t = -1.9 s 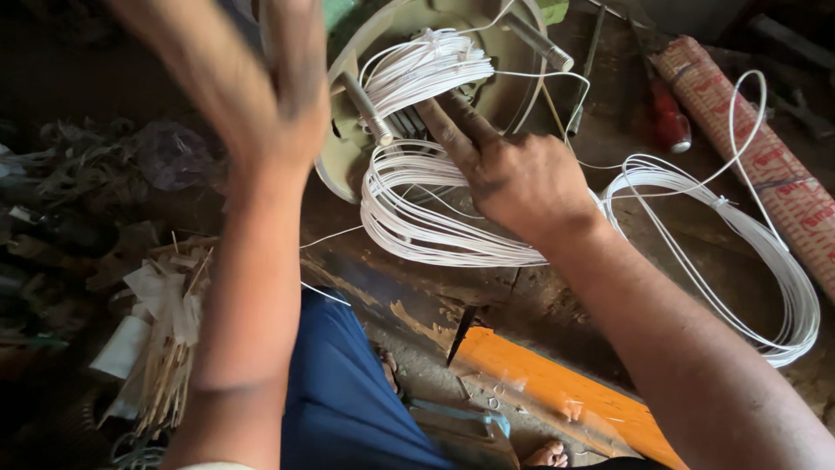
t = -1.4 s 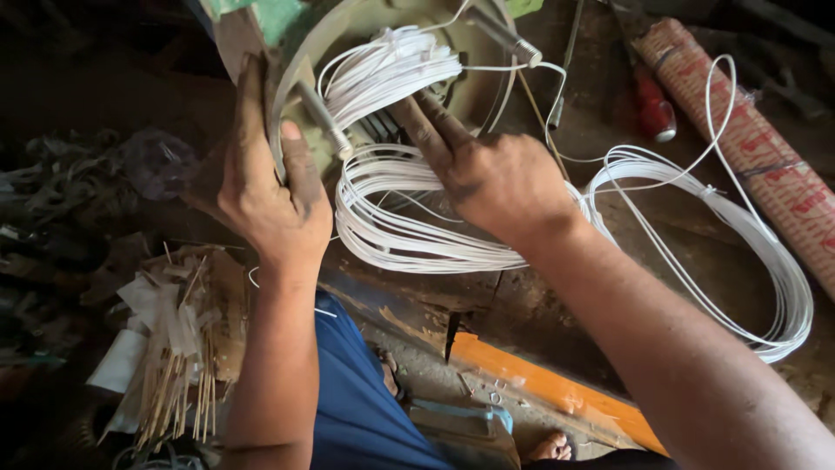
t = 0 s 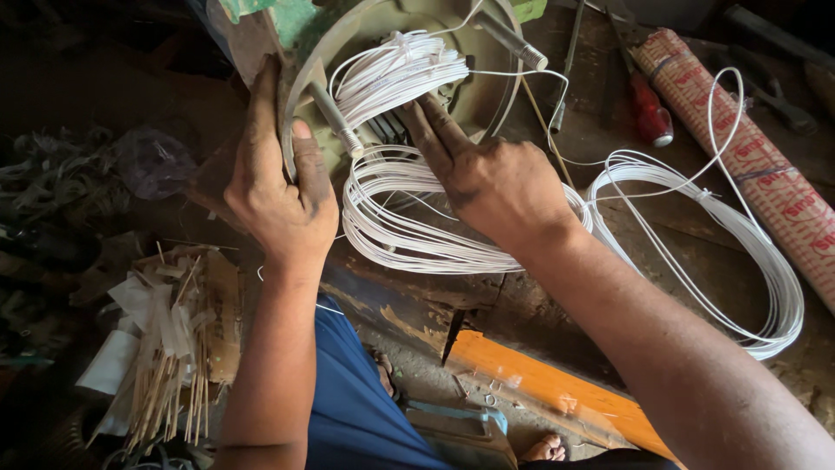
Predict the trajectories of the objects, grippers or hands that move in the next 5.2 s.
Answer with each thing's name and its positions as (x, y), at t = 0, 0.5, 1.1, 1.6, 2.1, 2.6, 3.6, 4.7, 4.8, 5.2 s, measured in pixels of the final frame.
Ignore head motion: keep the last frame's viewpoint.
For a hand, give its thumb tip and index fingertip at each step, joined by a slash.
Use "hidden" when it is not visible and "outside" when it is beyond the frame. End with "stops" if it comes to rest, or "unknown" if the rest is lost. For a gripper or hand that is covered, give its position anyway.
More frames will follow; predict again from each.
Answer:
left hand: (295, 121)/(267, 71) (298, 119)/(264, 67) (292, 120)/(255, 68) (289, 122)/(250, 68) stops
right hand: (461, 164)/(417, 103) (462, 160)/(415, 107) (455, 159)/(410, 100) (457, 160)/(411, 97) (454, 162)/(410, 97) (455, 160)/(408, 97) (455, 160)/(405, 97) stops

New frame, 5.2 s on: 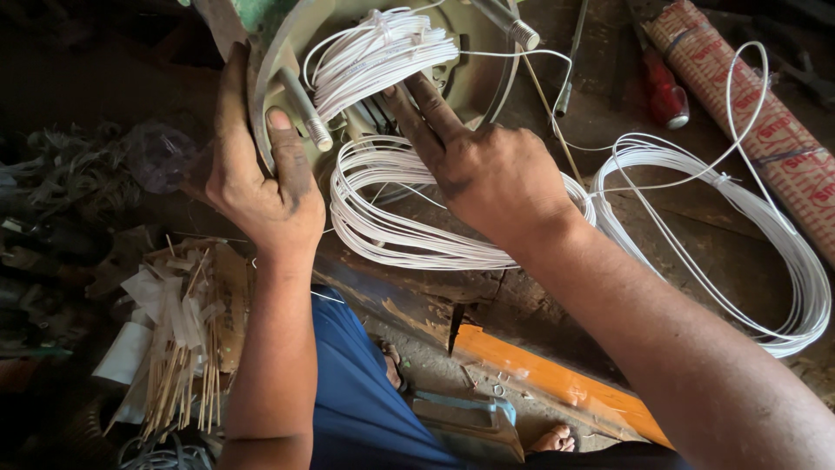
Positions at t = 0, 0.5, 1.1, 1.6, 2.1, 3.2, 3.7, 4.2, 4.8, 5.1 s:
white wire coil: (447, 206) (447, 206) (447, 206) (447, 206) (450, 220) (428, 318) (452, 287) (474, 252) (474, 214) (474, 202)
left hand: (276, 114)/(233, 58) (276, 117)/(231, 59) (275, 116)/(229, 60) (274, 119)/(231, 61) (327, 264)/(280, 223) (355, 286)/(436, 252) (386, 233)/(457, 191) (402, 163)/(464, 128) (391, 157)/(434, 153) (398, 220)/(387, 168)
right hand: (454, 149)/(395, 82) (454, 149)/(396, 83) (455, 149)/(391, 86) (457, 152)/(394, 88) (494, 186)/(410, 103) (482, 289)/(477, 268) (506, 283)/(512, 231) (511, 241)/(485, 189) (532, 171)/(481, 113) (511, 170)/(476, 107)

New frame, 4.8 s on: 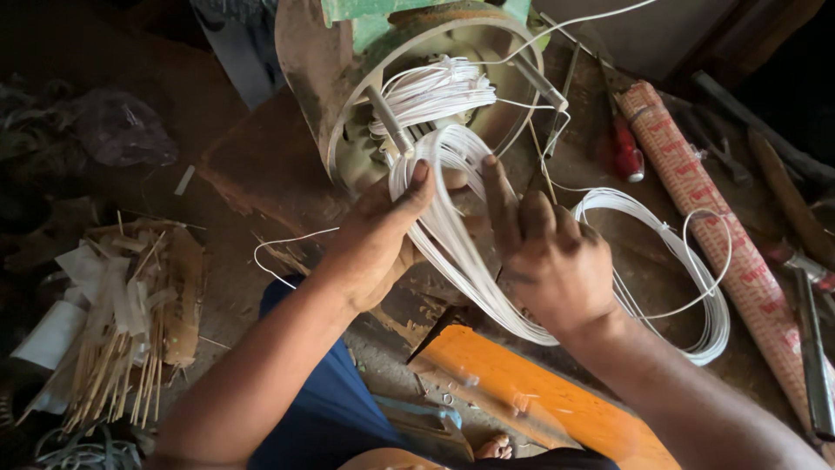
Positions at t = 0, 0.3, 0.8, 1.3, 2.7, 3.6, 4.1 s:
white wire coil: (478, 235) (475, 225) (475, 210) (469, 199) (464, 199) stops
left hand: (420, 178)/(451, 178) (413, 231)/(413, 186) (429, 222)/(450, 153) (435, 209)/(458, 158) (430, 206)/(460, 161) (418, 187)/(456, 149) (408, 205)/(449, 156)
right hand: (528, 206)/(496, 153) (510, 202)/(491, 147) (506, 178)/(483, 125) (490, 156)/(473, 111) (490, 149)/(472, 106) (491, 148)/(482, 134) (491, 151)/(476, 118)

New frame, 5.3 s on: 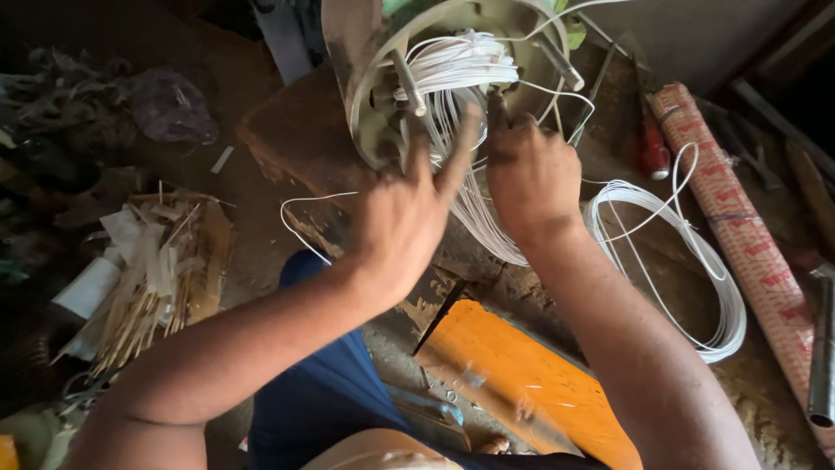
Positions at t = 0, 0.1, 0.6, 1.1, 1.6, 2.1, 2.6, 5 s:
white wire coil: (475, 180) (476, 180) (473, 183) (478, 177) (484, 176) (490, 169) (488, 166) (444, 172)
left hand: (407, 176)/(459, 113) (423, 182)/(468, 127) (437, 187)/(445, 161) (434, 188)/(444, 153) (434, 181)/(433, 155) (434, 178)/(426, 167) (436, 173)/(423, 145) unknown
right hand: (503, 144)/(498, 116) (502, 145)/(498, 116) (511, 144)/(495, 95) (508, 137)/(499, 95) (523, 154)/(499, 111) (530, 140)/(503, 99) (529, 155)/(511, 102) (392, 187)/(390, 150)

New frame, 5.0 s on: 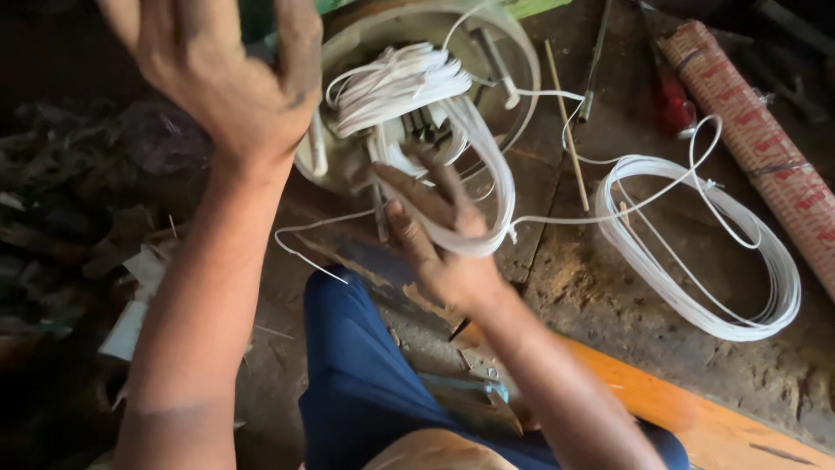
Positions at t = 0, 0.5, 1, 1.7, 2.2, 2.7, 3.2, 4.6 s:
white wire coil: (447, 180) (450, 172) (462, 164) (479, 171) (472, 173) (474, 162) (473, 162) (428, 147)
right hand: (394, 208)/(384, 165) (395, 202)/(374, 158) (428, 246)/(436, 194) (521, 170)/(475, 131) (489, 129)/(476, 104) (512, 123)/(527, 118) (512, 140)/(490, 97) (413, 175)/(406, 157)

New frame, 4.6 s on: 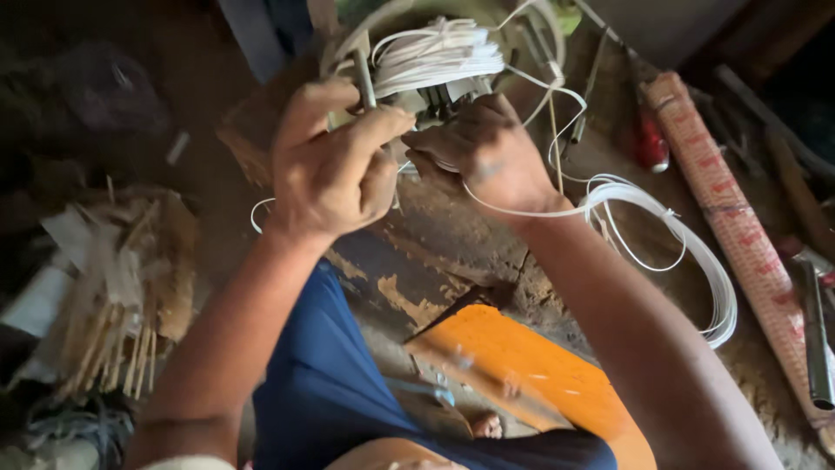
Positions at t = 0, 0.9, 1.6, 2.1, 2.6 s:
green metal motor housing: (437, 63) (437, 63) (427, 55) (421, 50) (473, 48)
white wire coil: (441, 141) (449, 115) (446, 125) stops
left hand: (386, 135)/(404, 109) (453, 162)/(449, 141) unknown
right hand: (421, 167)/(419, 148) (485, 159)/(476, 119) (457, 312)/(471, 271) (399, 276)/(395, 210) (544, 138)/(533, 82)

